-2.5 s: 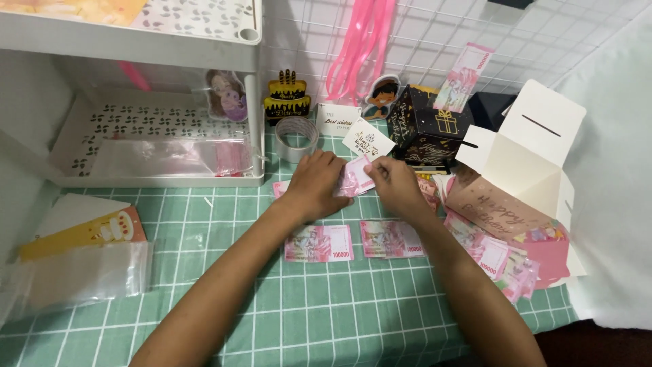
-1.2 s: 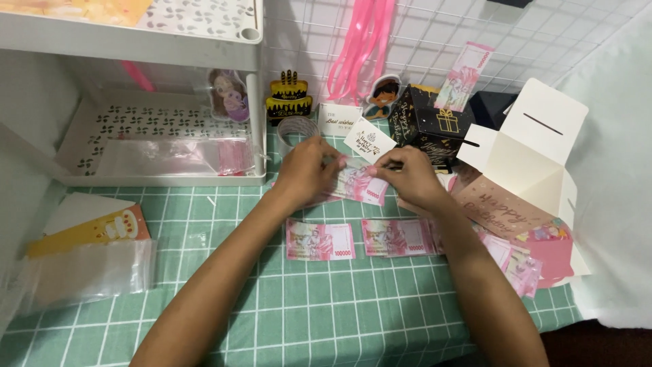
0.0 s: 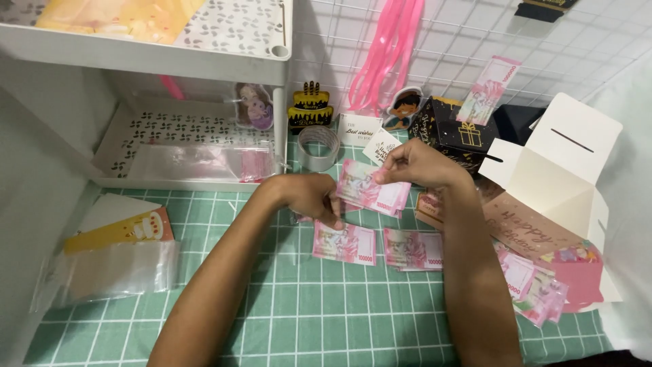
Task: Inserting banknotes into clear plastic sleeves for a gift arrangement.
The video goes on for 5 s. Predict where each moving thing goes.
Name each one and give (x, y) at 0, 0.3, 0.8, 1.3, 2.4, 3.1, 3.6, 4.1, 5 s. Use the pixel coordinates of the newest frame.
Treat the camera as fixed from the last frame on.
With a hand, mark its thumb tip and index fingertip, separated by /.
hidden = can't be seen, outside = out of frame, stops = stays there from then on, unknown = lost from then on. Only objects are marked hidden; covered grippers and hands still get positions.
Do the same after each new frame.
pink 100000 banknote: (373, 188) (372, 192) (405, 157) (347, 255) (398, 211) (400, 211) (418, 183) (469, 164) (457, 188)
strip of clear plastic sleeves holding banknotes: (328, 242) (328, 242) (328, 242) (328, 242) (346, 225) (363, 222) (380, 211) (387, 204) (389, 202)
left hand: (338, 228)/(334, 224) (346, 199)/(336, 205) (343, 196)/(341, 199) (337, 202)/(331, 219) (349, 230)/(349, 226) (358, 243)/(377, 230) (382, 235)/(403, 214) (388, 218)/(413, 192) (399, 217)/(414, 193)
right hand: (376, 184)/(381, 182) (375, 192)/(387, 185) (419, 153)/(423, 152) (346, 249)/(350, 238) (396, 208)/(401, 203) (402, 199)/(406, 191) (410, 173)/(412, 169) (469, 166)/(473, 153) (454, 202)/(458, 177)

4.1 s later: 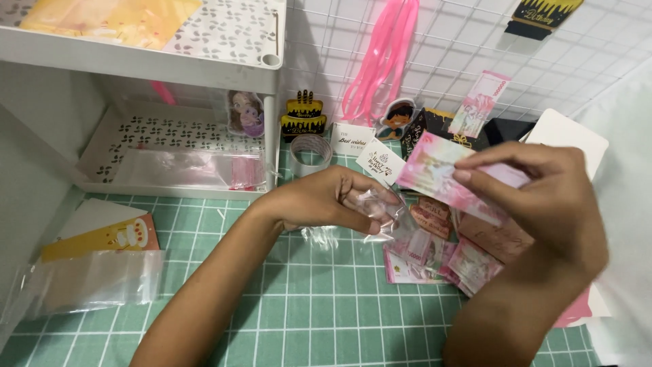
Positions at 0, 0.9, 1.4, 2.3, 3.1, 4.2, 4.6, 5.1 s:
pink 100000 banknote: (458, 178) (446, 203) (435, 219) (433, 229) (405, 222) (389, 228) (371, 231) (365, 228)
strip of clear plastic sleeves holding banknotes: (377, 217) (378, 214) (371, 222) (366, 223) (364, 226) (363, 229) stops
left hand: (377, 231)/(403, 205) (389, 231)/(403, 206) (387, 237)/(398, 223) (384, 240)/(406, 217) (384, 236)/(392, 222) (382, 220)/(402, 210) (386, 217)/(405, 207) (384, 212)/(403, 204)
right hand: (459, 180)/(462, 167) (444, 217)/(448, 192) (434, 214)/(419, 198) (434, 227)/(425, 187) (435, 215)/(426, 188) (436, 214)/(432, 210) (404, 210)/(408, 215) (412, 210)/(410, 214)

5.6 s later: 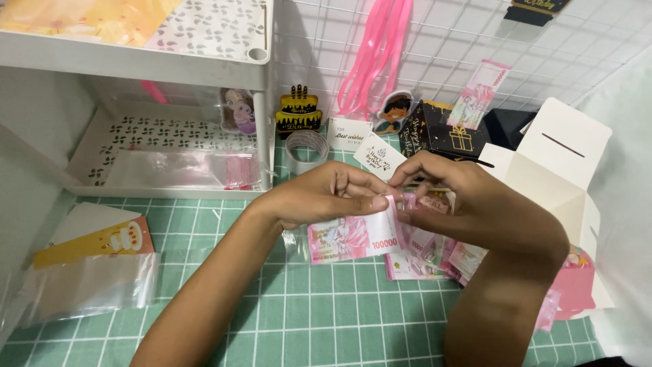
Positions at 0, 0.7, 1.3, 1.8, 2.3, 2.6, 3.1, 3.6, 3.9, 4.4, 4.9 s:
pink 100000 banknote: (354, 230) (352, 227) (350, 223) (348, 225) (339, 229) (339, 230) (352, 224) (358, 222) (371, 217) (347, 257) (364, 238)
strip of clear plastic sleeves holding banknotes: (350, 230) (348, 228) (346, 225) (344, 226) (337, 230) (337, 231) (345, 225) (348, 224) (334, 221) (320, 260) (327, 254)
left hand: (382, 208)/(403, 202) (375, 210)/(385, 213) (373, 202)/(381, 209) (374, 204)/(382, 210) (376, 209)/(389, 209) (375, 213)/(387, 211) (348, 226)/(316, 212) (328, 238)/(336, 231) (316, 236)/(287, 209) (298, 276)/(309, 271) (315, 264)/(332, 265)
right hand: (403, 213)/(394, 192) (400, 212)/(384, 195) (395, 205)/(379, 173) (392, 208)/(377, 173) (377, 216)/(360, 180) (378, 216)/(360, 176) (404, 207)/(381, 179) (413, 209)/(393, 185) (420, 207)/(413, 195) (363, 205)/(362, 188) (368, 207)/(369, 194)

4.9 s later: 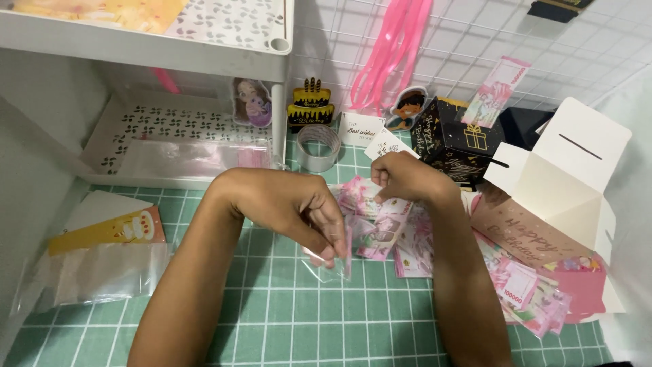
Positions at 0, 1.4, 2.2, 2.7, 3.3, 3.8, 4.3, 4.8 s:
pink 100000 banknote: (369, 201) (445, 208) (439, 231) (430, 248) (423, 230) (423, 224) (428, 217) (423, 216)
strip of clear plastic sleeves holding banknotes: (341, 250) (369, 225) (361, 228) (355, 244) (363, 232) (370, 230) stops
left hand: (328, 259)/(345, 261) (363, 231)/(387, 218) (366, 236)/(381, 229) (368, 255)/(379, 250) (379, 239)/(399, 230) (401, 180)/(351, 206) (397, 242)/(405, 236) (396, 239)/(375, 228)
right hand: (378, 203)/(380, 190) (444, 202)/(448, 168) (420, 214)/(412, 191) (402, 232)/(389, 223) (448, 246)/(435, 179) (423, 208)/(422, 198) (429, 202)/(437, 180) (423, 209)/(426, 189)

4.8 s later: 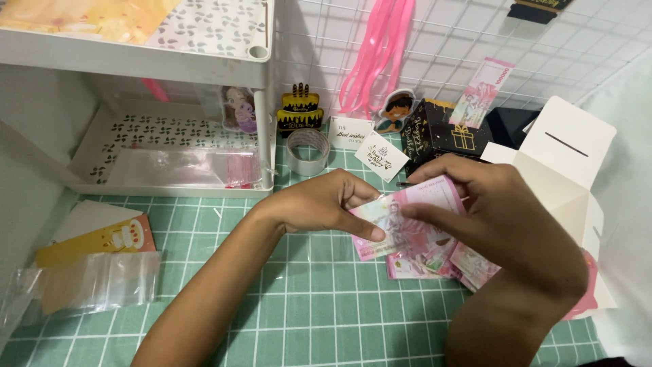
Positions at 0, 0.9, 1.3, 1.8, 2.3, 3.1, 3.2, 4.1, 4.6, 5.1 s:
pink 100000 banknote: (407, 217) (379, 223) (366, 220) (363, 220) (361, 220) (347, 222) (346, 223) (341, 224) (341, 227) (339, 239)
strip of clear plastic sleeves holding banknotes: (361, 232) (351, 231) (350, 225) (350, 225) (348, 225) (343, 224) (342, 225) (338, 226) (338, 228) (342, 239)
left hand: (382, 241)/(361, 230) (378, 237)/(388, 226) (374, 232)/(384, 221) (375, 232)/(374, 224) (373, 232)/(383, 219) (379, 204)/(396, 205) (374, 191)/(391, 202) (362, 148)/(392, 196) (369, 157)/(387, 213) (380, 215)/(392, 201)
right hand: (406, 210)/(410, 190) (416, 213)/(408, 183) (422, 217)/(415, 209) (408, 218)/(403, 209) (402, 215)/(393, 191) (389, 217)/(377, 211) (394, 214)/(379, 206) (389, 225)/(372, 213) (378, 204)/(366, 165) (397, 218)/(365, 165)

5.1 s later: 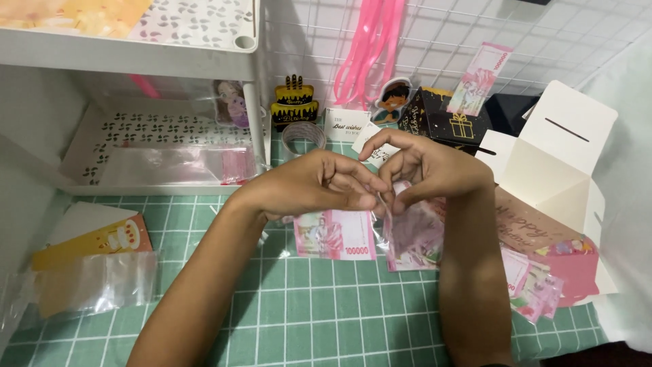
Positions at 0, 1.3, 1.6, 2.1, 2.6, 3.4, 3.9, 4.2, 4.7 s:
pink 100000 banknote: (335, 233) (335, 238) (340, 238) (383, 227) hidden hidden hidden hidden hidden
pink 100000 banknote: hidden (349, 186) (351, 187) (374, 150) (448, 133) (447, 170) (440, 178) (430, 192) (414, 209)
strip of clear plastic sleeves holding banknotes: (338, 233) (328, 240) (328, 241) (345, 235) (374, 196) (371, 208) (367, 208) (367, 209) (366, 218)
left hand: (375, 208)/(388, 193) (305, 254)/(308, 249) (317, 256)/(318, 251) (339, 235)/(355, 225) (380, 202)/(395, 180) (383, 206)/(394, 184) (378, 209)/(392, 189) (382, 215)/(388, 208) (384, 222)/(395, 211)
right hand: (394, 210)/(360, 157) (362, 210)/(362, 173) (363, 201)/(363, 169) (377, 153)/(372, 152) (455, 138)/(460, 121) (459, 146)/(458, 130) (437, 156)/(433, 146) (425, 169)/(412, 169) (404, 187)/(393, 185)

